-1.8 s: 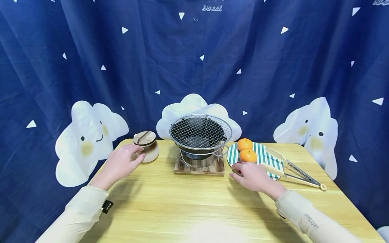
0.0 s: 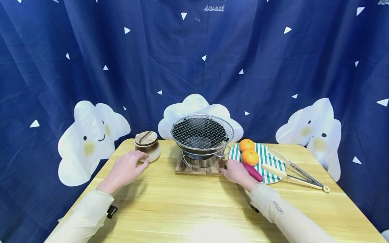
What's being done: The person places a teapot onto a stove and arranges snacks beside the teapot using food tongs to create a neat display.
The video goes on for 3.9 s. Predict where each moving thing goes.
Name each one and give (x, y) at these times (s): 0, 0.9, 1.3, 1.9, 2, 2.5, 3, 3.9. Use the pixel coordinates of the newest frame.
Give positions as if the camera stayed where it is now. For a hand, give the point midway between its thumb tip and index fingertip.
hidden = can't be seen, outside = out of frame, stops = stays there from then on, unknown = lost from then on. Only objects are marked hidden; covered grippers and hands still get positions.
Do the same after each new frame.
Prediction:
left hand: (147, 160) (140, 153) (131, 148) (127, 149) (128, 150) (130, 158) (133, 160) (134, 160)

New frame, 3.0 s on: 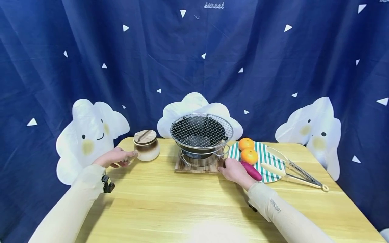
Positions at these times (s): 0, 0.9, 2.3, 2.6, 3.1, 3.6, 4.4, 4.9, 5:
brown and cream ceramic teapot with wooden lid: (146, 146) (147, 146) (146, 146) (146, 146) (146, 146) (146, 146) (149, 141) (153, 133) (154, 131)
left hand: (132, 159) (133, 159) (132, 158) (132, 157) (132, 157) (132, 156) (135, 150) (138, 144) (138, 143)

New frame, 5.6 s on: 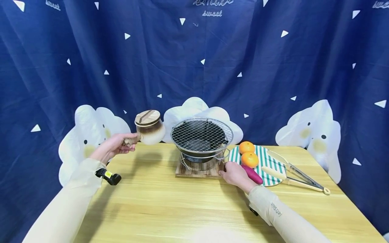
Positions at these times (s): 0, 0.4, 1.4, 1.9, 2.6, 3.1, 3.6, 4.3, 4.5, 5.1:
brown and cream ceramic teapot with wooden lid: (150, 128) (150, 122) (159, 111) (165, 109) (175, 108) (182, 108) (188, 109) (189, 111) (190, 111) (191, 113)
left hand: (135, 138) (134, 133) (146, 121) (152, 118) (162, 116) (169, 115) (174, 115) (176, 116) (177, 117) (179, 118)

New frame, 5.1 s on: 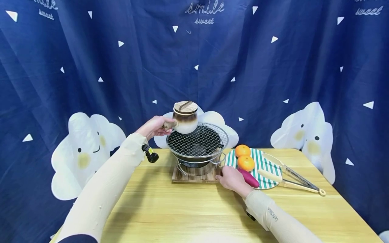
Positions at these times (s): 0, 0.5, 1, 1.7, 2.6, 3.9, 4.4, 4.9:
left hand: (173, 123) (173, 124) (173, 124) (174, 124) (171, 122) (152, 123) (153, 134) (156, 144)

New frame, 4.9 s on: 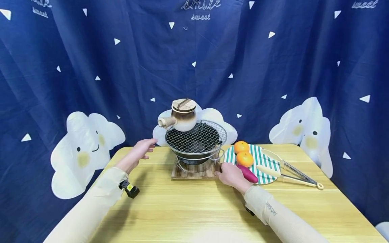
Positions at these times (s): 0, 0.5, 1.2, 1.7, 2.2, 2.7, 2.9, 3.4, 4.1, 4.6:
left hand: (155, 142) (160, 152) (165, 162) (169, 166) (173, 170) stops

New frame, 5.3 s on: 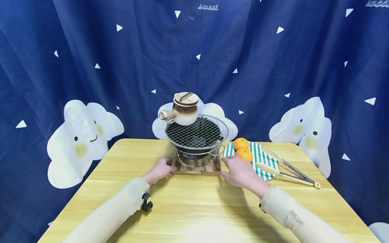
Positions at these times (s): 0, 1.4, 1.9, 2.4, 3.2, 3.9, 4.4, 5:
right hand: (221, 167) (261, 166) (271, 165) (277, 167) (284, 169) stops

